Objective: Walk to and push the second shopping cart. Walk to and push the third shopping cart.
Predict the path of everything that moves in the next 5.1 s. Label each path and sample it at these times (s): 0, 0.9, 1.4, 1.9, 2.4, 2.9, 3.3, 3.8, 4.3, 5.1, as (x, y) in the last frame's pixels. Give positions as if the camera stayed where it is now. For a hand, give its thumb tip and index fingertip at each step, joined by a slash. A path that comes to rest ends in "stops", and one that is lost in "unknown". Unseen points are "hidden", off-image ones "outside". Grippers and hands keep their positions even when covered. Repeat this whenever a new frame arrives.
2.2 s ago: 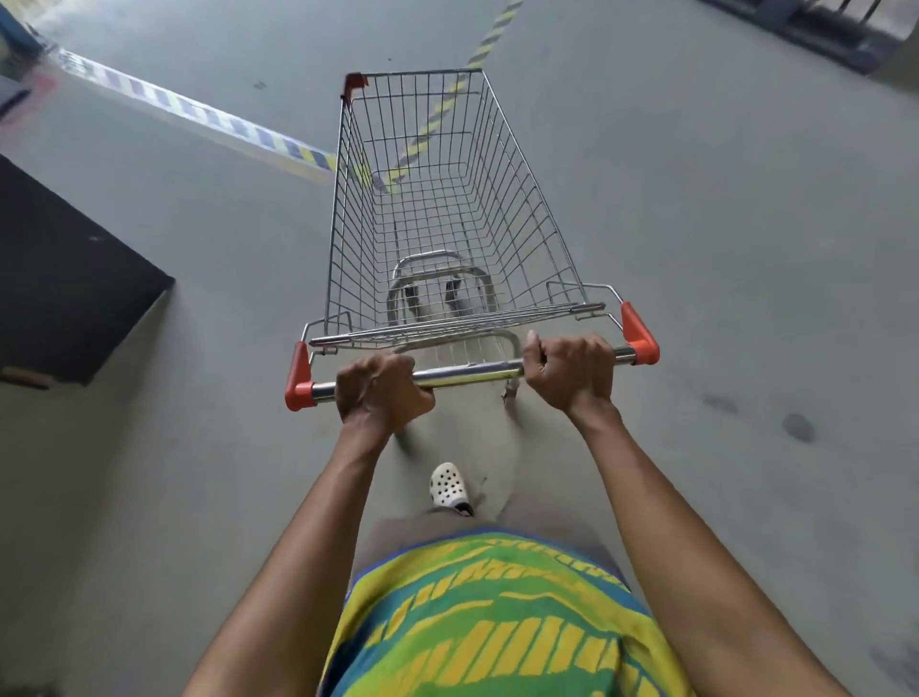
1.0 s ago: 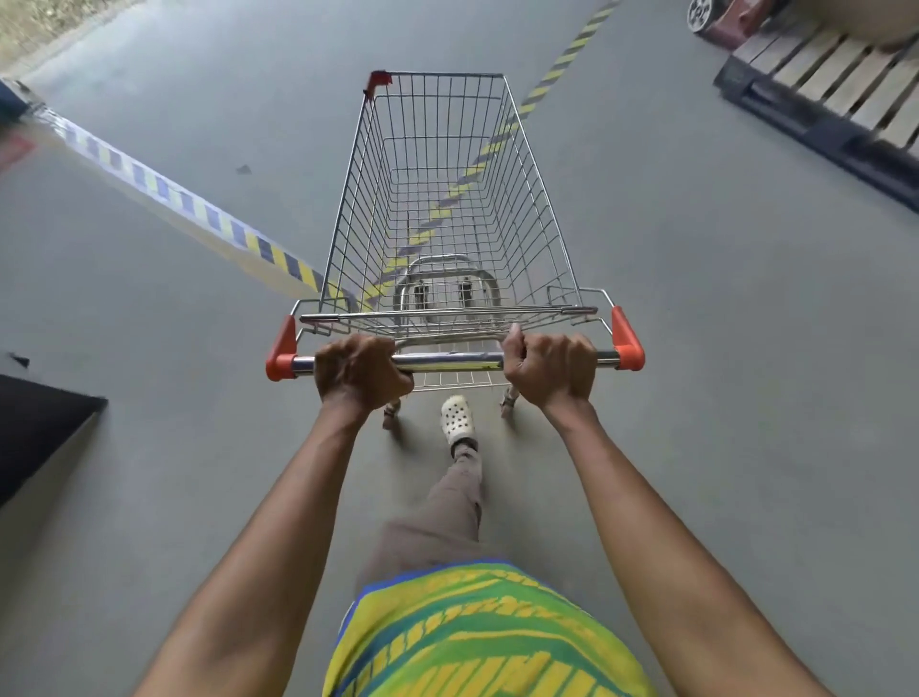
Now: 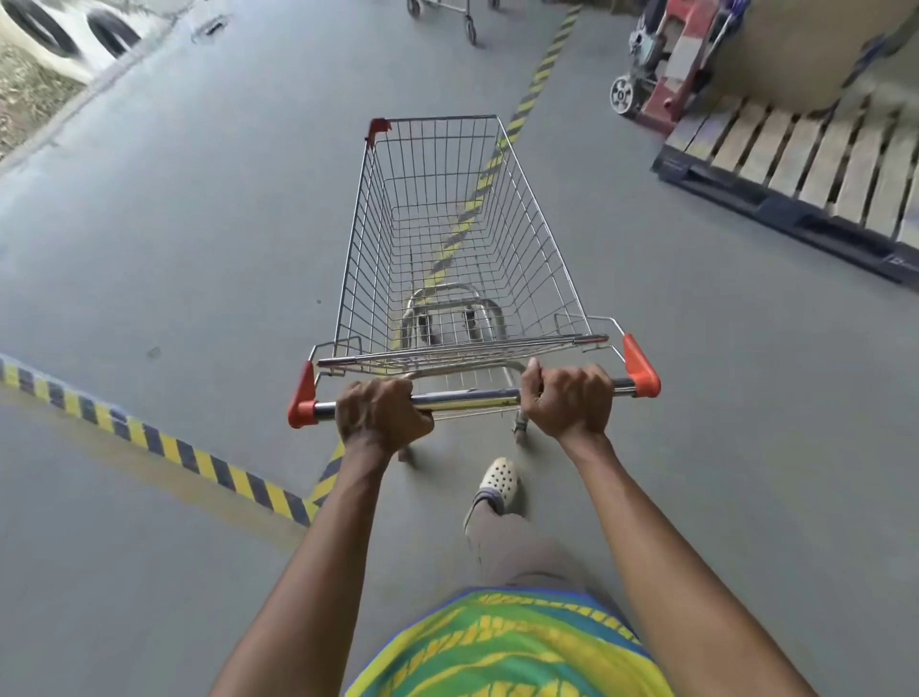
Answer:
wire shopping cart with one red front corner: (449, 266) outside outside outside outside outside outside outside outside outside
left hand: (415, 414)/(400, 414) (435, 113)/(428, 118) (454, 25)/(446, 26) outside outside outside outside outside outside (518, 13)/(513, 17)
right hand: (539, 362)/(549, 392) (517, 66)/(525, 89) outside outside outside outside outside outside outside (483, 13)/(483, 17)

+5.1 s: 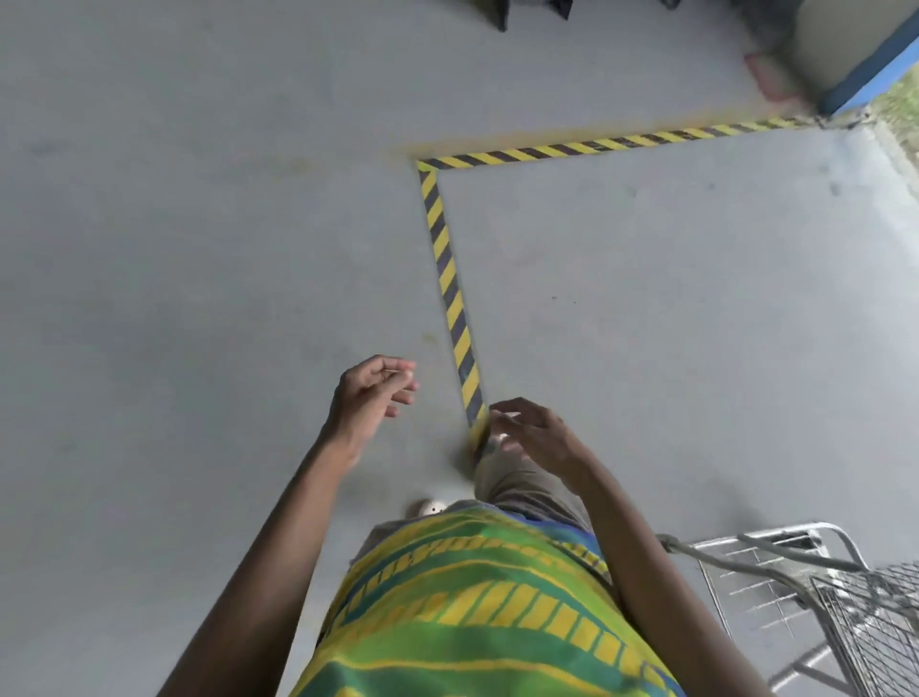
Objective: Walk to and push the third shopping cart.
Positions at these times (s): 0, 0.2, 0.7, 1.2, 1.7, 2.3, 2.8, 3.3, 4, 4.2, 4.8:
left hand: (404, 377)/(412, 372) (379, 288)/(384, 286) (245, 83)/(250, 84) (172, 33)/(176, 32) outside outside outside outside outside outside outside
right hand: (494, 418)/(492, 417) (440, 344)/(440, 348) (321, 41)/(316, 49) outside outside outside outside outside outside outside outside

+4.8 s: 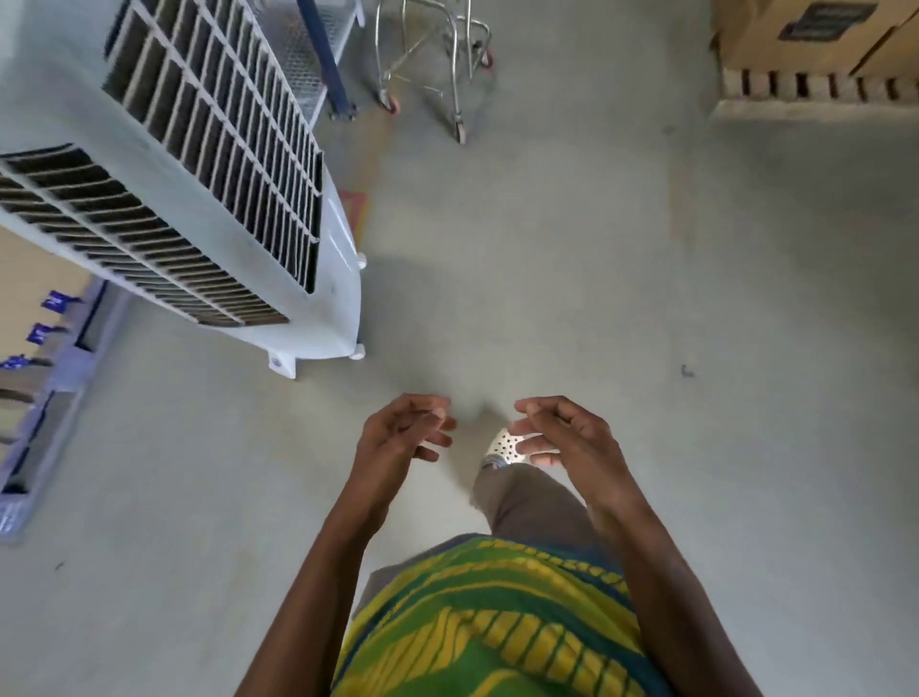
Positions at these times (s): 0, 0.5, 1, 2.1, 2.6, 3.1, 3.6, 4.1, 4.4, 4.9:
wire shopping cart with two red front corners: (431, 50) (431, 50) (431, 50) (431, 50) outside outside outside outside outside outside
left hand: (435, 414)/(446, 408) (447, 180)/(437, 187) outside outside outside outside outside outside outside outside
right hand: (531, 408)/(518, 409) (529, 104)/(516, 109) (509, 9)/(503, 17) outside outside outside outside outside outside outside

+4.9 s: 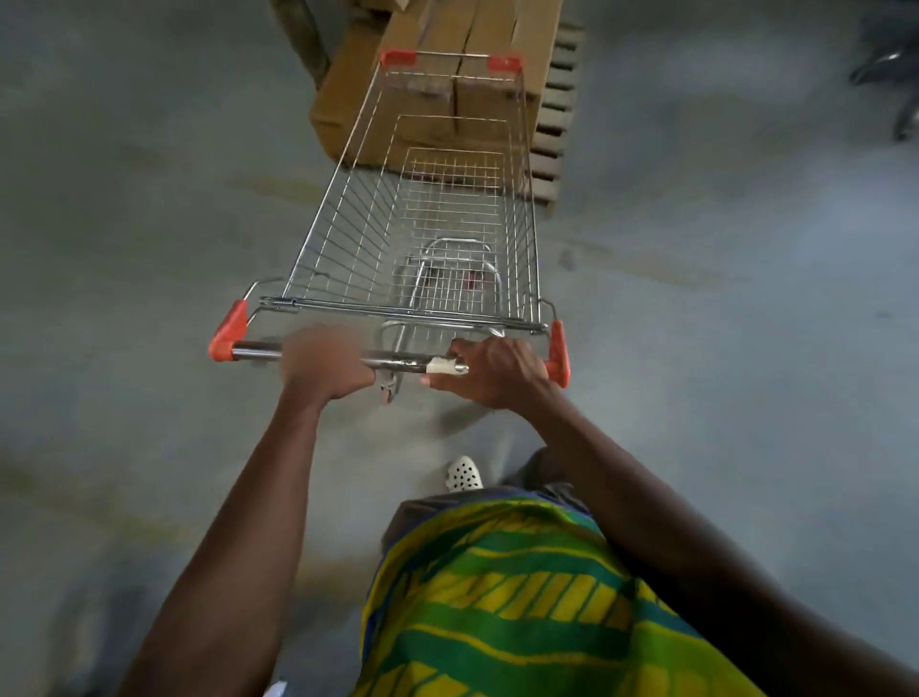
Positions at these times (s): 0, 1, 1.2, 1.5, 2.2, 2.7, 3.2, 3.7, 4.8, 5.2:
wire shopping cart with two red front corners: (438, 216) (602, 169) (640, 168) (701, 172) (878, 162) outside outside outside outside outside
left hand: (363, 369)/(357, 356) (518, 226)/(508, 219) (544, 209)/(536, 202) (601, 176)/(597, 169) (802, 82)/(799, 83) outside outside outside outside outside
right hand: (428, 379)/(457, 353) (593, 258)/(602, 261) (620, 246)/(631, 251) (683, 221)/(690, 229) (838, 143)/(844, 148) outside outside outside outside outside

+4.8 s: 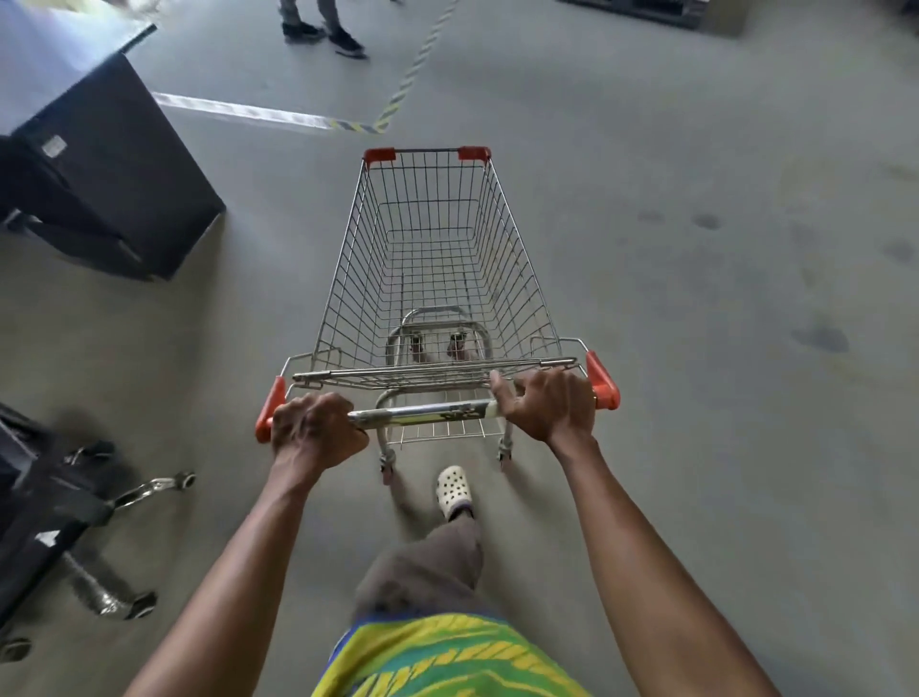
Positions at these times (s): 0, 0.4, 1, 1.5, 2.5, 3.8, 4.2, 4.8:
wire shopping cart with two red front corners: (434, 287) (453, 141) (481, 26) outside outside outside outside outside
left hand: (357, 423)/(341, 437) (401, 263)/(387, 274) (454, 131)/(443, 139) (455, 50)/(448, 49) outside outside outside outside
right hand: (495, 377)/(532, 409) (511, 227)/(538, 253) (534, 92)/(555, 112) (522, 16)/(538, 37) outside outside outside outside

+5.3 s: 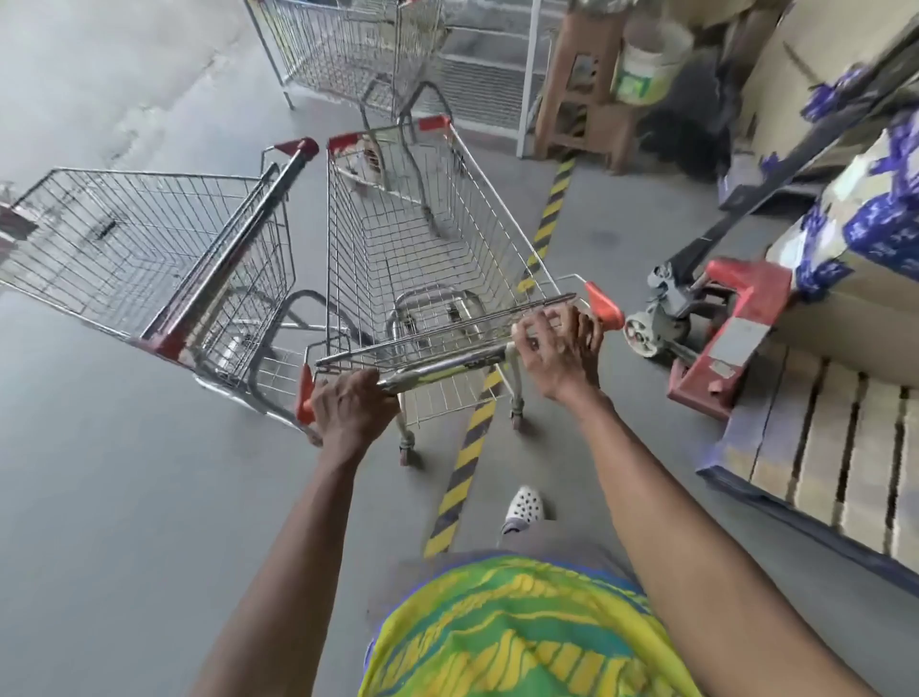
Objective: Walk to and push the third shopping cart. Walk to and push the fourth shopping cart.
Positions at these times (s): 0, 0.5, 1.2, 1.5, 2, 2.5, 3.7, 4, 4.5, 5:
wire shopping cart with two red front corners: (424, 262) (414, 136) (358, 55) (336, 33) (292, 22) (283, 27) hidden hidden hidden hidden
left hand: (382, 397)/(372, 402) (439, 242)/(414, 261) (380, 165)/(373, 156) (365, 141)/(356, 133) (362, 116)/(327, 97) (375, 157)/(335, 128) (380, 463)/(383, 472) outside outside unknown
right hand: (520, 328)/(525, 332) (516, 180)/(518, 191) (447, 89)/(454, 93) (418, 60)/(426, 67) (376, 33)/(383, 43) (354, 99)/(346, 68) (341, 459)/(342, 466) outside outside unknown

